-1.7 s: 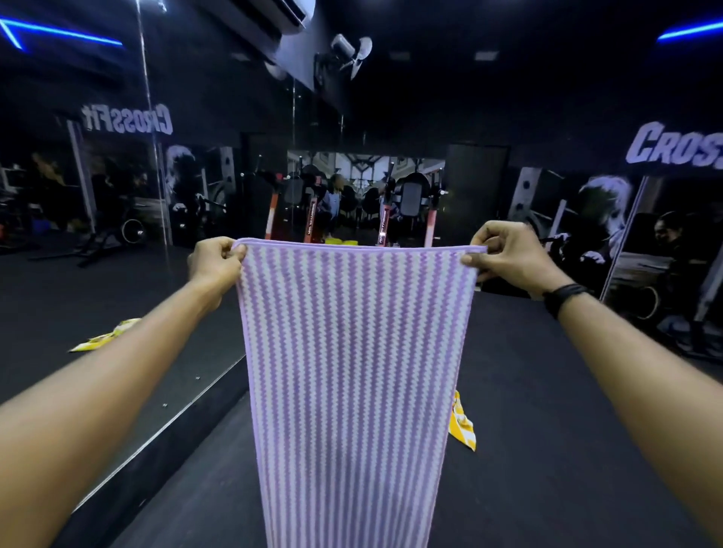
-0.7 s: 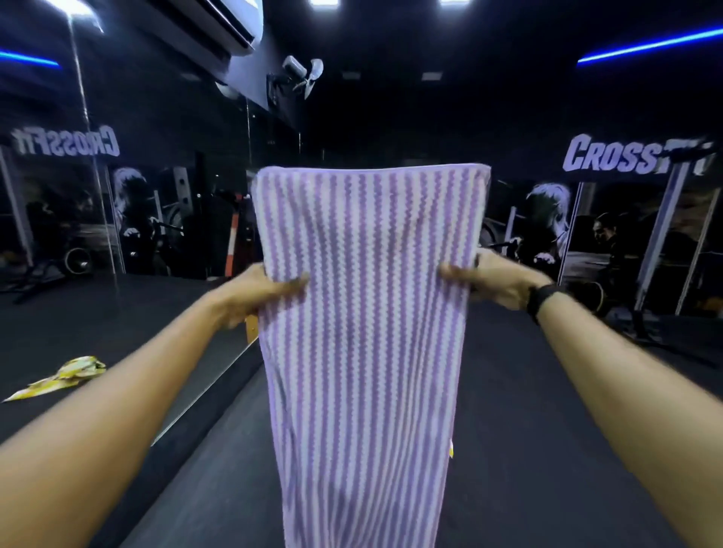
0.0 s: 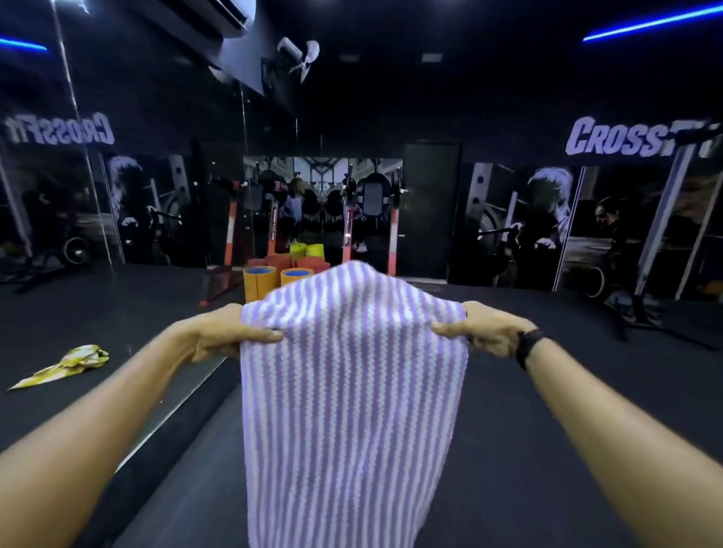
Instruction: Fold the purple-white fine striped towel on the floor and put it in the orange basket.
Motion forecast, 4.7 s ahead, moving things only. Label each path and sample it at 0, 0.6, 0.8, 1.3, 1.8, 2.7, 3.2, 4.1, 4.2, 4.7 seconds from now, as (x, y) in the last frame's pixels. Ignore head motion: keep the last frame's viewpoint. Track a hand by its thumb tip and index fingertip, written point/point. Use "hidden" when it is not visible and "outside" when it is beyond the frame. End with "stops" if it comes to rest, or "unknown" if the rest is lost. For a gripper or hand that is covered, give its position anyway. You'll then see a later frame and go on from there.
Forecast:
purple-white fine striped towel: (350, 407) (357, 438) (363, 411) (351, 437) (366, 427) (364, 385) (361, 393) (345, 401) (341, 401) (345, 436)
left hand: (289, 349)/(286, 337) (281, 366)/(273, 363) (286, 299)/(288, 296) (276, 321)/(279, 325) (268, 295)/(270, 299) (288, 284)/(288, 259) (262, 270)/(263, 263) (256, 273)/(252, 255) (252, 274)/(250, 254) (247, 325)/(243, 321)
right hand: (428, 338)/(423, 333) (435, 339)/(430, 340) (452, 288)/(434, 286) (438, 315)/(434, 319) (446, 295)/(440, 299) (454, 271)/(454, 272) (453, 281)/(451, 270) (444, 282)/(453, 268) (443, 287)/(453, 275) (440, 325)/(452, 321)

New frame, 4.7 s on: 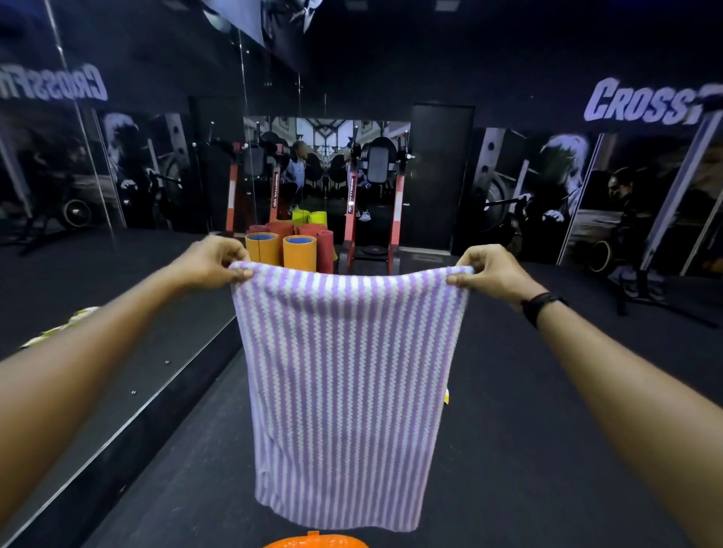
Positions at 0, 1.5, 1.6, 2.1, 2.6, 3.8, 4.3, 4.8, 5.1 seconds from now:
purple-white fine striped towel: (348, 395) (351, 334) (346, 331) (359, 348) (366, 344) (354, 363) (335, 355) (327, 313) (312, 274)
left hand: (248, 284)/(244, 280) (262, 266)/(262, 256) (260, 264)/(257, 255) (264, 278)/(254, 248) (273, 285)/(273, 260) (326, 281)/(313, 283) (331, 255)/(332, 250) (288, 173)/(292, 169) (211, 189)/(211, 188)
right hand: (447, 289)/(460, 286) (438, 271)/(431, 261) (442, 270)/(441, 261) (451, 277)/(449, 249) (447, 281)/(449, 247) (371, 273)/(388, 271) (388, 245)/(393, 235) (357, 364)/(349, 314) (390, 309)/(373, 306)

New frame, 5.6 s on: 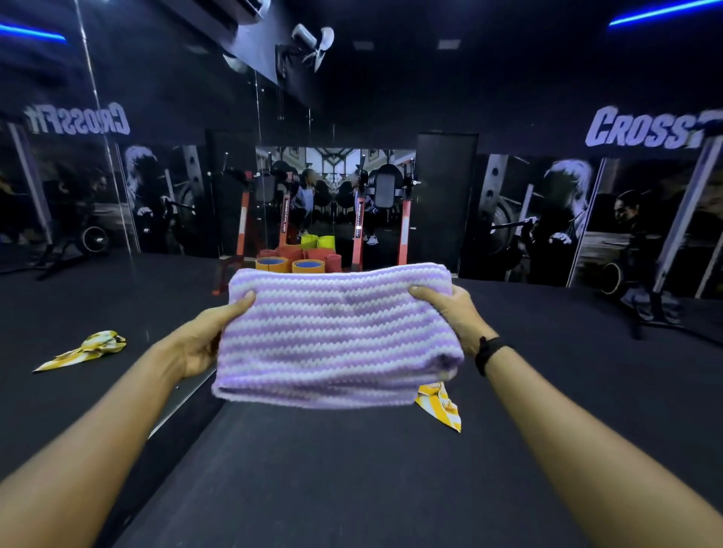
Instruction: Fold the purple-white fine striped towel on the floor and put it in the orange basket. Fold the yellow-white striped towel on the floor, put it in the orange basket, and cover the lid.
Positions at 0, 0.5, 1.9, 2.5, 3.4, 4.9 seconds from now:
purple-white fine striped towel: (337, 336) (349, 330) outside outside outside hidden
left hand: (261, 300)/(269, 318) (263, 280)/(271, 311) outside outside outside (431, 233)/(411, 212)
right hand: (410, 290)/(414, 287) (405, 259)/(411, 253) outside outside outside (522, 230)/(534, 209)

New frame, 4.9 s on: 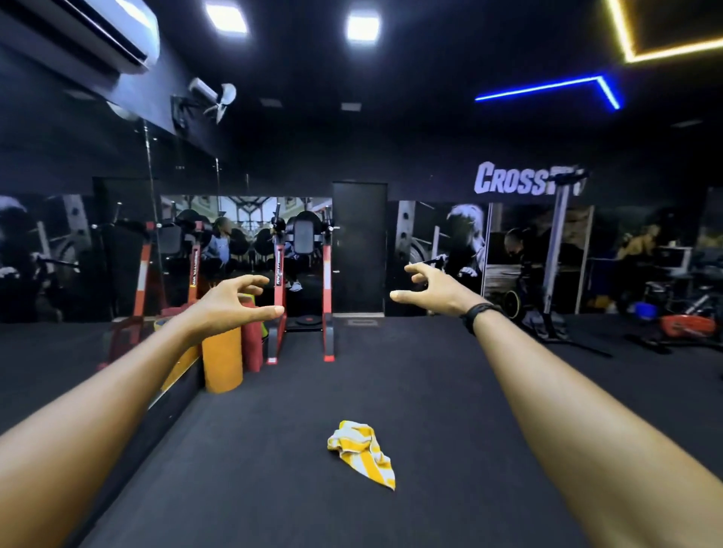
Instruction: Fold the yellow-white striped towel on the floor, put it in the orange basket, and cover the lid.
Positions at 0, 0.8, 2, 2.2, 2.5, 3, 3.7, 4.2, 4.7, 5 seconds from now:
yellow-white striped towel: (361, 451) (361, 451) (361, 451) (361, 451) (361, 451) (361, 451) (361, 451) (364, 423) (363, 346) (357, 301)
left hand: (283, 311)/(273, 282) (430, 292)/(414, 275) (382, 271)/(373, 264) (374, 284)/(365, 279) (367, 306)/(357, 304) (362, 353)/(356, 354) (365, 432)/(360, 433) (365, 410)/(360, 409) (345, 315)/(339, 313) (330, 274)/(323, 270)
right hand: (392, 294)/(406, 268) (492, 290)/(495, 272) (411, 270)/(414, 263) (404, 283)/(407, 279) (396, 305)/(398, 304) (387, 361)/(390, 362) (383, 465)/(385, 462) (376, 414)/(377, 421) (359, 311)/(359, 312) (348, 266)/(350, 267)

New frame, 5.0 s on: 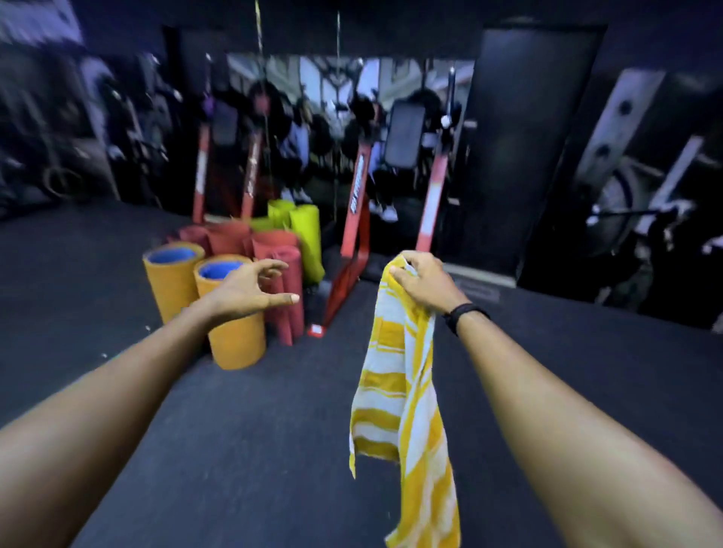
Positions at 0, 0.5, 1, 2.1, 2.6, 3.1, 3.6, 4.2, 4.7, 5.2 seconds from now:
yellow-white striped towel: (404, 401) (311, 356) outside hidden hidden hidden hidden hidden hidden hidden
left hand: (298, 300)/(290, 269) outside unknown
right hand: (395, 271)/(399, 279) (215, 152)/(241, 173) unknown

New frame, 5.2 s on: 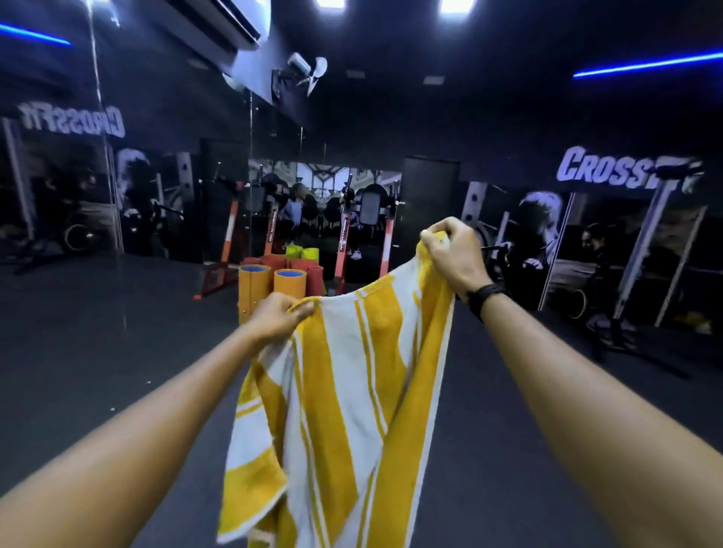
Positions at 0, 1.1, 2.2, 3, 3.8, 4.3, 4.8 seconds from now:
yellow-white striped towel: (345, 407) (389, 385) (388, 405) (364, 387) (299, 364) (320, 385) (341, 343)
left hand: (315, 307)/(297, 326) (362, 311)/(352, 315) (405, 323)/(399, 320) (369, 268)/(374, 275) (236, 254)/(241, 260) (278, 283)/(274, 292) (290, 287)/(285, 294)
right hand: (422, 232)/(427, 239) (388, 283)/(401, 288) (391, 297)/(392, 293) (386, 337)/(382, 289) (371, 276)/(395, 290) (388, 307)/(394, 299) (408, 290)/(411, 310)

